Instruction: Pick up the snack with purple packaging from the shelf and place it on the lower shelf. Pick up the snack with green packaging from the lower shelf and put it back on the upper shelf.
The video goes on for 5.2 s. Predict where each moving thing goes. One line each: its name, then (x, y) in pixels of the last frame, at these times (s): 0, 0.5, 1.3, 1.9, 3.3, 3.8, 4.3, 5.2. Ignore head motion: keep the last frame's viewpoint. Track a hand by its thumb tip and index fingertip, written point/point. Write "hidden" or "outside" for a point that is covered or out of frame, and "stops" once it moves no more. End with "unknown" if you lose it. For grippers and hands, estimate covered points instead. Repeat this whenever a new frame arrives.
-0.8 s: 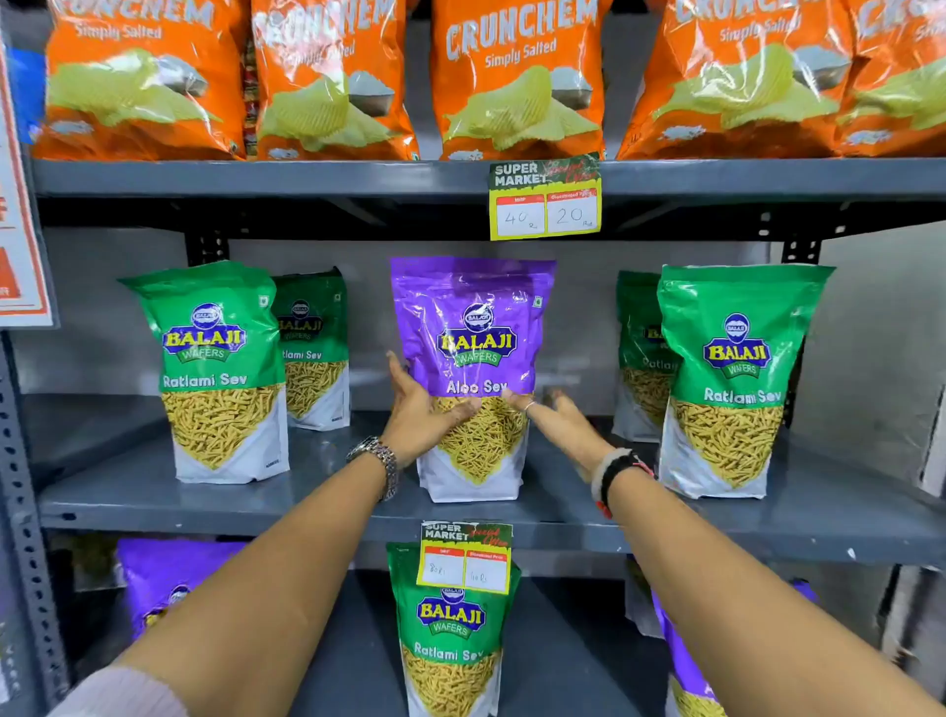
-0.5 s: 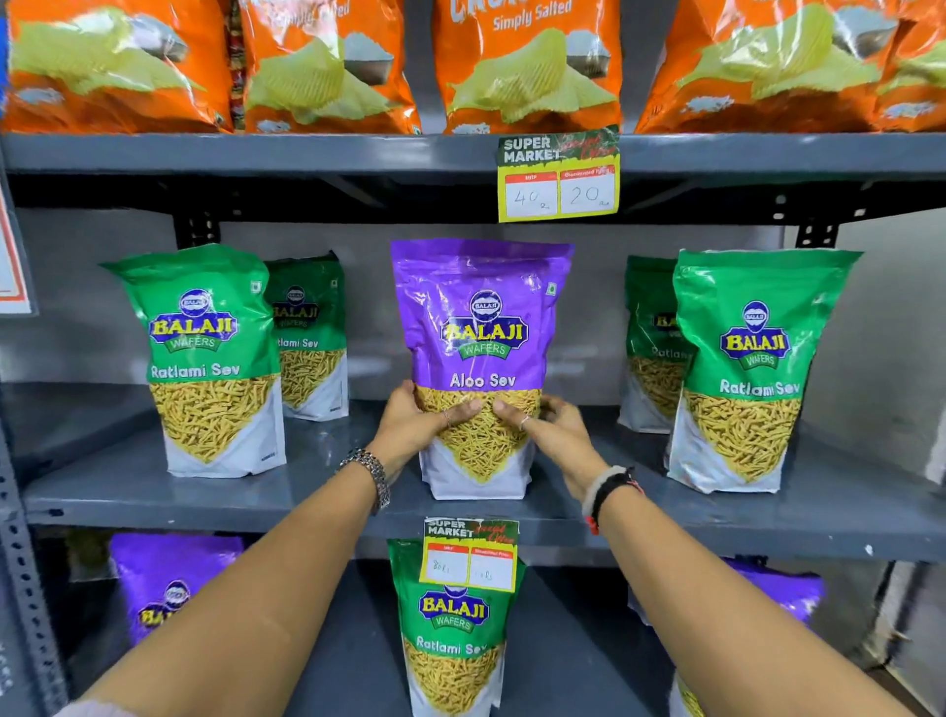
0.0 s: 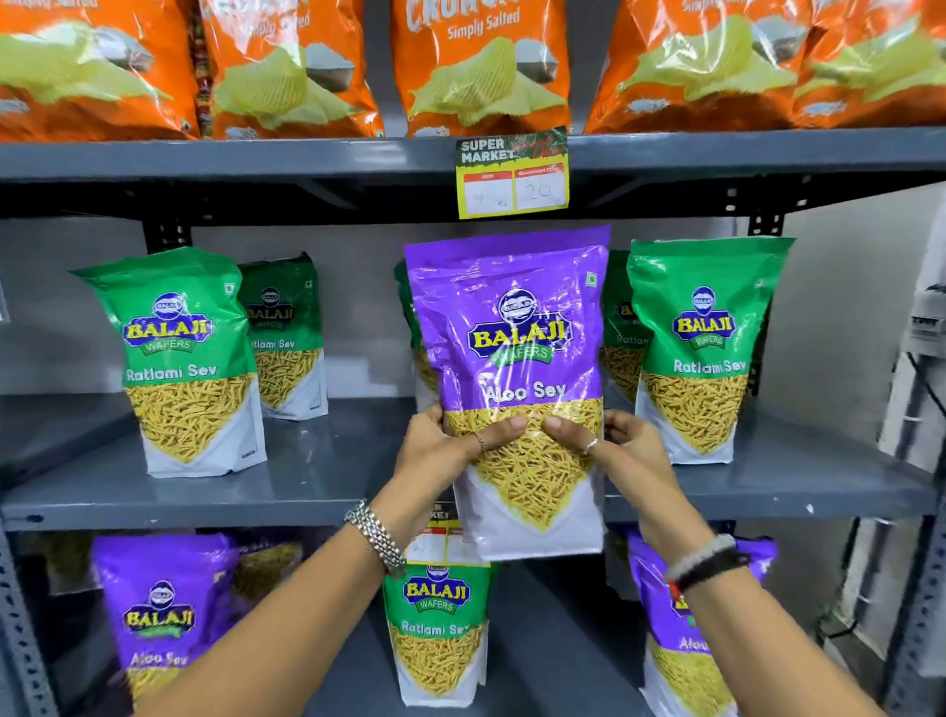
purple Balaji Aloo Sev pouch: (520, 392) (638, 581) (574, 619) (563, 633) stops
green Balaji Ratlami Sev pouch: (436, 618) (436, 618) (436, 618) (436, 618) (279, 705) (294, 429) (432, 367) (466, 356)
left hand: (524, 433)/(499, 411) (626, 647)/(573, 563) (578, 677)/(540, 621) (463, 713)/(455, 696) outside (267, 552)/(255, 523) (410, 440)/(399, 430) (446, 454)/(417, 420)
right hand: (548, 429)/(559, 429) (651, 651)/(665, 612) (590, 689)/(604, 646) outside outside (333, 531)/(355, 520) (454, 430)/(465, 438) (500, 434)/(497, 423)

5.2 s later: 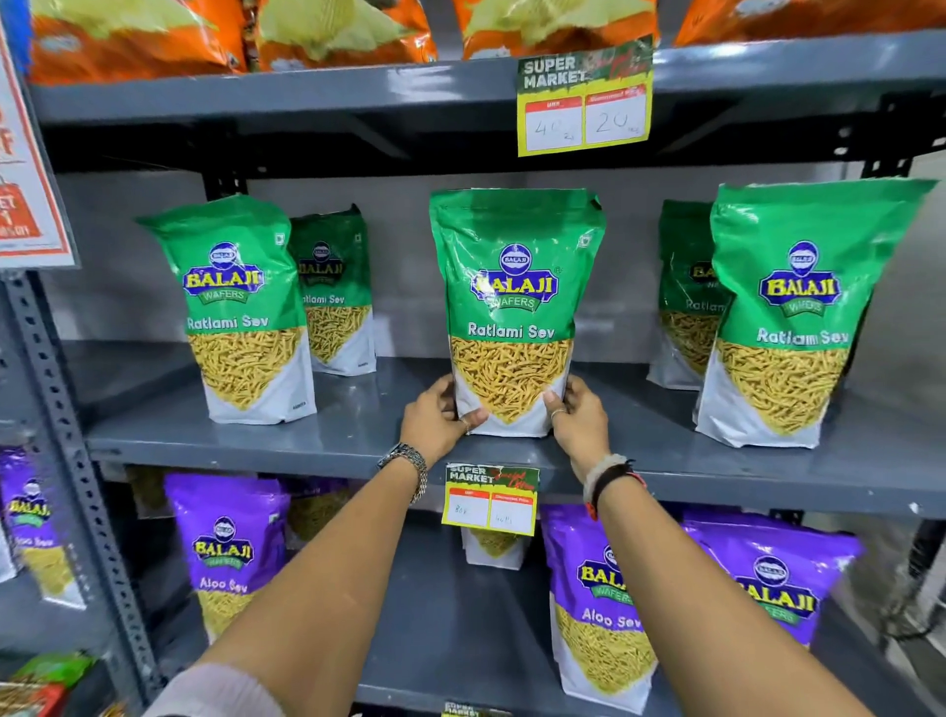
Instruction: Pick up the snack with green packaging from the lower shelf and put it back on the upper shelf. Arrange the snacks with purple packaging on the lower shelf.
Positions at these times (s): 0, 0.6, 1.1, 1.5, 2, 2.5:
purple Balaji Aloo Sev pouch: (599, 606) (599, 606) (599, 606) (602, 596) (500, 572) (483, 572)
green Balaji Ratlami Sev pouch: (513, 313) (513, 349) stops
left hand: (488, 415)/(460, 379) (372, 440)/(366, 430) (525, 610)/(526, 626) (540, 609)/(551, 620) (449, 582)/(469, 594) (432, 585)/(452, 597)
right hand: (545, 398)/(543, 386) (614, 439)/(624, 405) (653, 626)/(646, 619) (651, 683)/(643, 654) (559, 645)/(545, 624) (538, 642)/(529, 622)

